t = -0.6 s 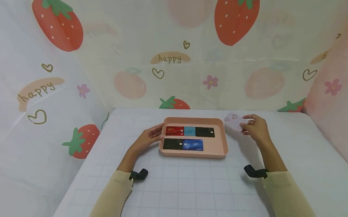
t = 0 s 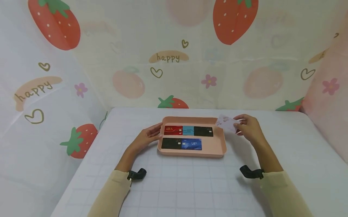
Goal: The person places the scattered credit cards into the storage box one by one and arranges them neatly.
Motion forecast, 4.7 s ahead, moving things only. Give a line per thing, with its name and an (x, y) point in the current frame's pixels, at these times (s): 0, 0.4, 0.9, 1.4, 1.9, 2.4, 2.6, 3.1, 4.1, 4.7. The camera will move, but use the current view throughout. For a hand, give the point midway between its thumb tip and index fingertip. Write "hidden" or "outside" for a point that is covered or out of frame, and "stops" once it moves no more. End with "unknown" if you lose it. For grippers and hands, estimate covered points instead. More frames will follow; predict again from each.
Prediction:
pale pink patterned card: (227, 124) (222, 128) (216, 132) (214, 136) (211, 139) (209, 140) (208, 140) (205, 141) (204, 143) (203, 143)
right hand: (228, 121) (223, 123) (217, 127) (214, 129) (212, 132) (209, 133) (208, 133) (205, 134) (205, 136) (204, 137)

